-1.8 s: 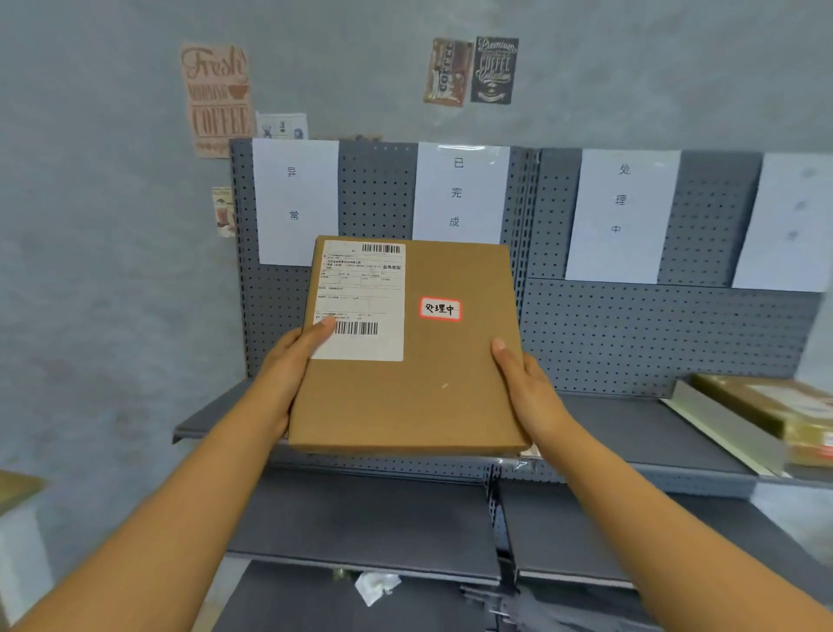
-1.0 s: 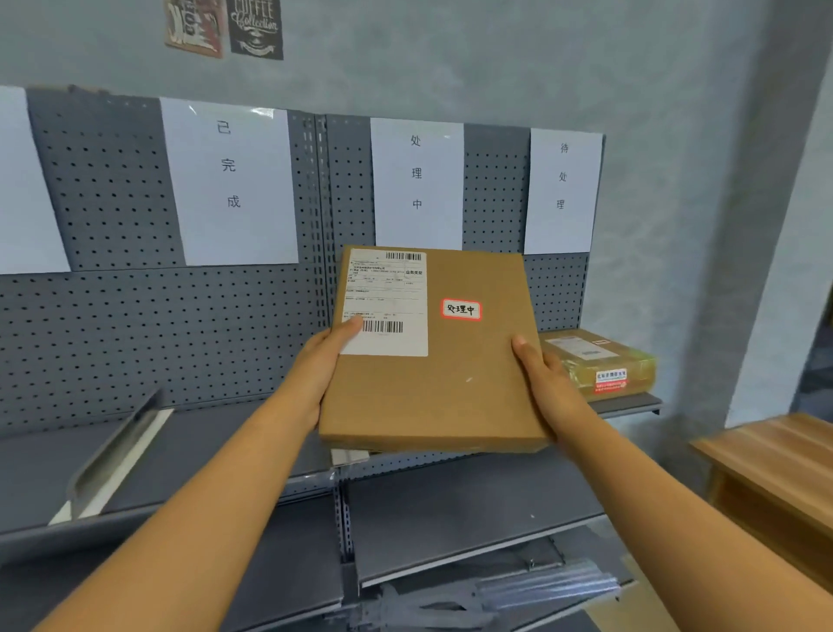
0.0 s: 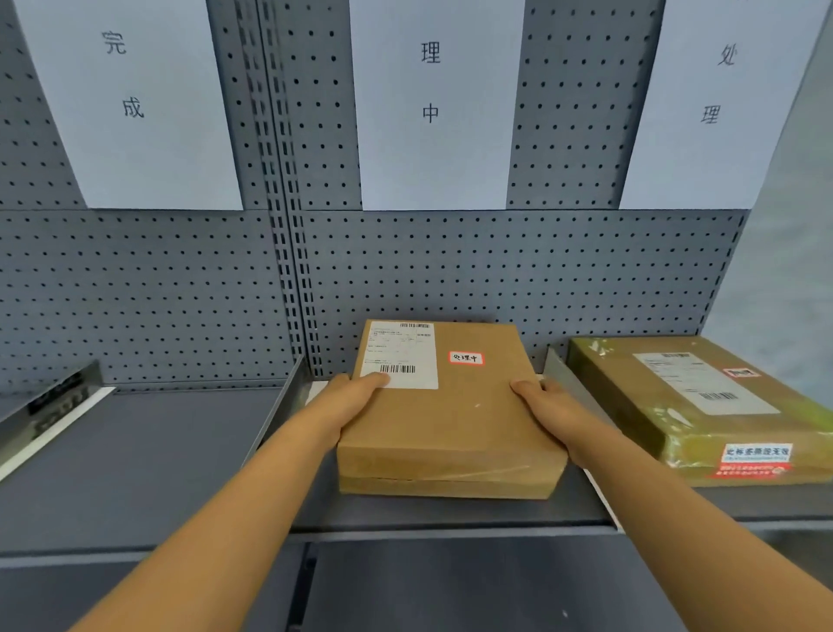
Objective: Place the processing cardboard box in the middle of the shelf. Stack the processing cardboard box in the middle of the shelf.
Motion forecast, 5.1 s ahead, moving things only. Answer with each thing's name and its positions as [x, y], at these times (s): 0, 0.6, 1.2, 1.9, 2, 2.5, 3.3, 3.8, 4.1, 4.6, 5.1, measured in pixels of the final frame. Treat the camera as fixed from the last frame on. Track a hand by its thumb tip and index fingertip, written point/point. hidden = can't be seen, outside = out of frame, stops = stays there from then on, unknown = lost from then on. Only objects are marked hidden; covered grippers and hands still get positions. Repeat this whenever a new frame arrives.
flat cardboard box with processing sticker: [450, 407] [441, 415] [428, 396] stops
left hand: [388, 373]/[366, 381] [381, 380]/[360, 381] [236, 376]/[225, 348] unknown
right hand: [512, 375]/[524, 383] [494, 378]/[507, 382] [337, 366]/[317, 327] unknown

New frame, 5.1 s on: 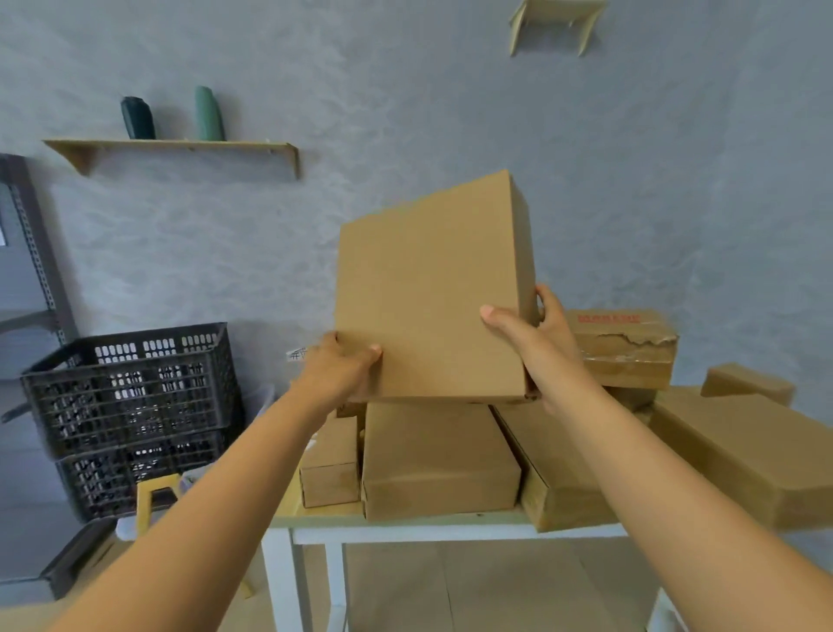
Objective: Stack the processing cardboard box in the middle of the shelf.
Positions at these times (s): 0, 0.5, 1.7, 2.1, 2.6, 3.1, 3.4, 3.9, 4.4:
flat cardboard box with processing sticker and white scuff: [433, 293] [335, 265] [264, 315] [620, 365] hidden hidden hidden hidden hidden
left hand: [378, 342]/[349, 331] [390, 246]/[332, 265] [266, 290]/[289, 288] [472, 325]/[483, 323] outside unknown
right hand: [482, 307]/[534, 279] [372, 302]/[381, 242] [498, 291]/[490, 302] [764, 363]/[730, 368] unknown

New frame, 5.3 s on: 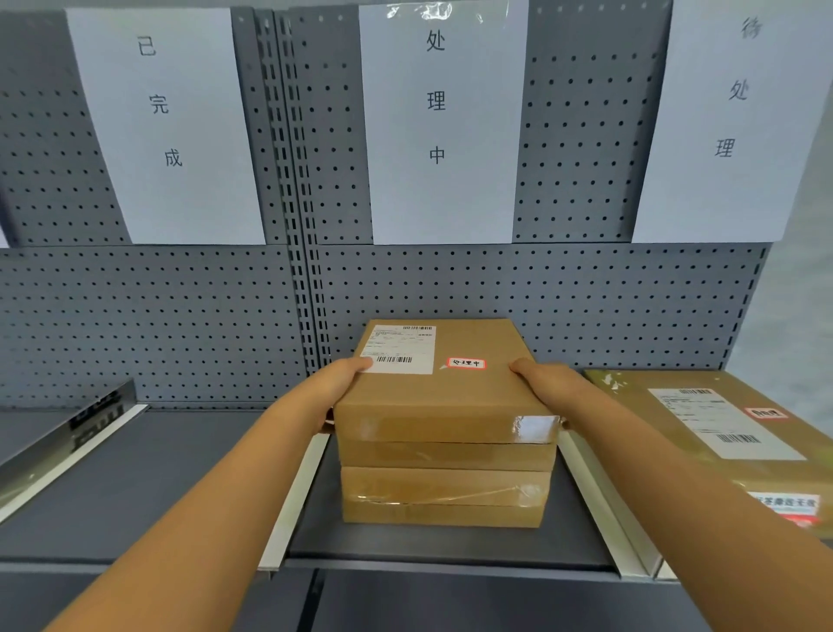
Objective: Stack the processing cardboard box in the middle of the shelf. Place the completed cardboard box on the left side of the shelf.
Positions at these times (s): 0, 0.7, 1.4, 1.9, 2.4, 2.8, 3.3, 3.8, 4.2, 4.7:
flat cardboard box with processing sticker and white scuff: [445, 388] [410, 399] stops
left hand: [371, 360]/[368, 381] outside unknown
right hand: [512, 362]/[523, 380] [76, 526]/[53, 481] unknown

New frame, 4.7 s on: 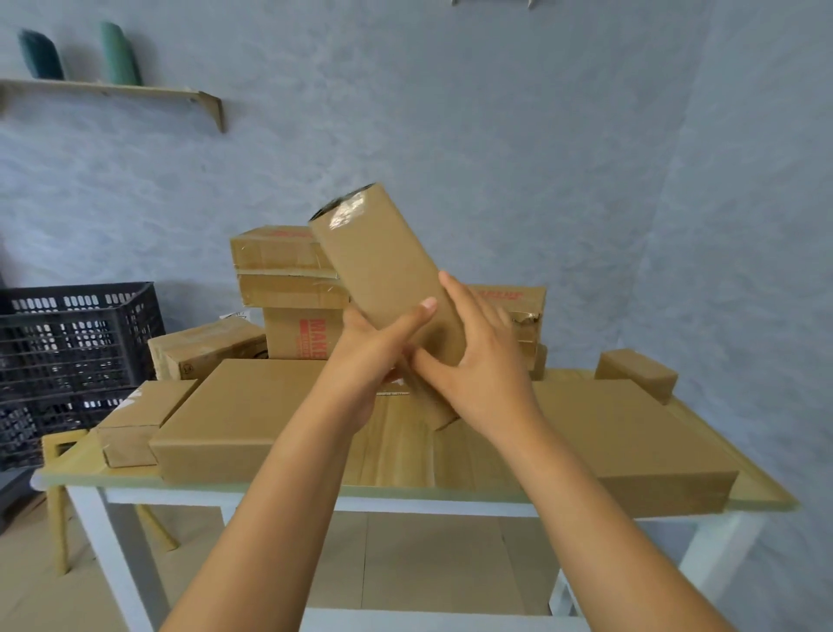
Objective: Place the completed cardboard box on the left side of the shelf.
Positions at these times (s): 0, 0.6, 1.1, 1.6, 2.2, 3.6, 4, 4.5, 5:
flat cardboard box with completed sticker: [397, 293] [391, 329] [407, 339] [409, 321] [466, 322] hidden hidden hidden hidden
left hand: [436, 303]/[391, 301] [368, 318]/[339, 309] [336, 337]/[333, 308] [327, 325]/[310, 301] [388, 321]/[378, 297] unknown
right hand: [409, 341]/[445, 271] [451, 342]/[449, 320] [481, 352]/[481, 337] [479, 342]/[488, 320] [554, 339]/[544, 329] unknown

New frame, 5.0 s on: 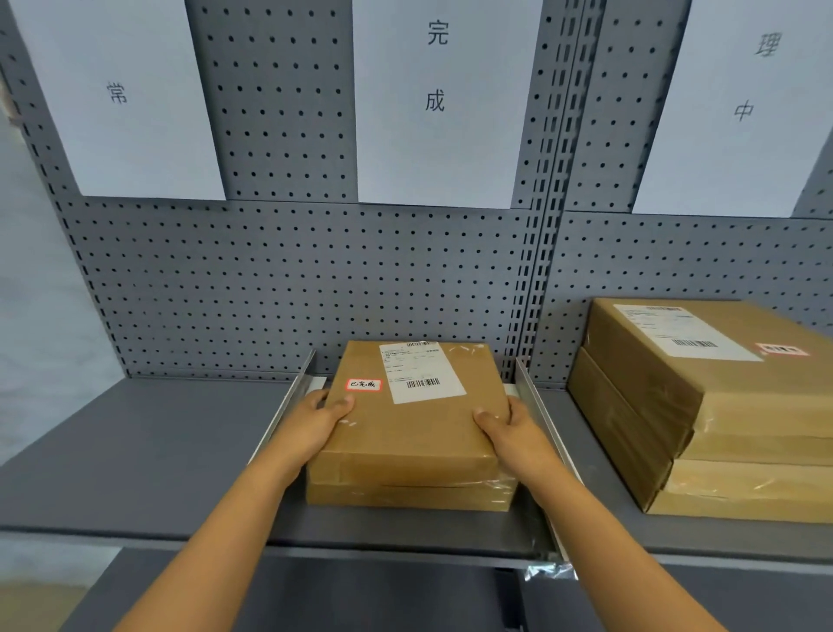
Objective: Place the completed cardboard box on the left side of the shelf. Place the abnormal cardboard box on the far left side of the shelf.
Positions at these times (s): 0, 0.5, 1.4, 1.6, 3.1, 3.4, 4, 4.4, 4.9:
left hand: [352, 391]/[344, 389] [311, 399]/[305, 372] unknown
right hand: [476, 404]/[493, 394] [411, 402]/[403, 364] unknown

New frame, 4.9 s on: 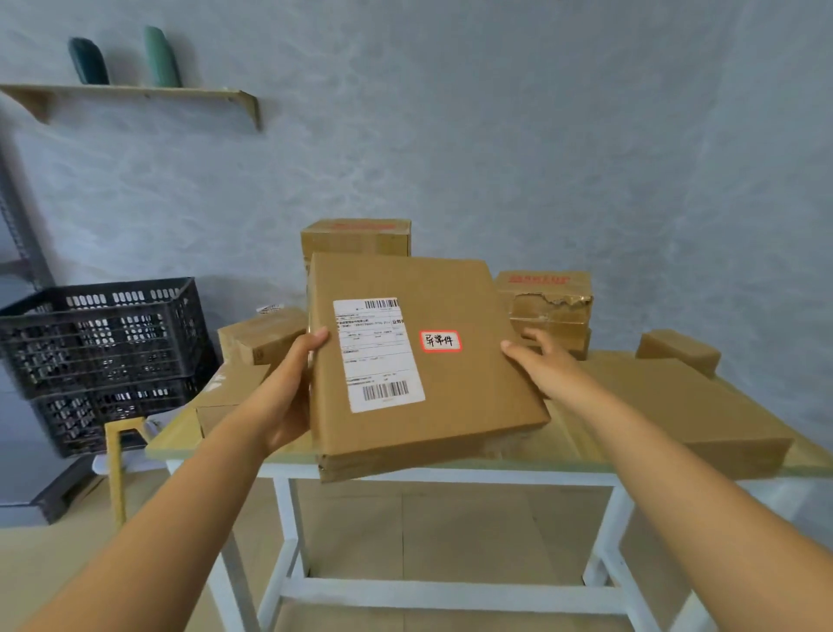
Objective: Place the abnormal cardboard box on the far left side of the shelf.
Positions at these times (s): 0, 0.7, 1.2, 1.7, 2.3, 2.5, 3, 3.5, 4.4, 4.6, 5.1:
flat cardboard box with abnormal sticker: [419, 362] [415, 313] [480, 343] [763, 433] outside outside outside outside outside outside hidden
left hand: [329, 331]/[356, 346] [330, 304]/[358, 312] [401, 316]/[420, 323] [625, 371]/[614, 362] outside outside outside outside outside outside [656, 395]/[641, 372]
right hand: [498, 341]/[510, 335] [517, 310]/[517, 310] [592, 345]/[605, 338] outside outside outside outside outside outside outside [785, 412]/[772, 390]

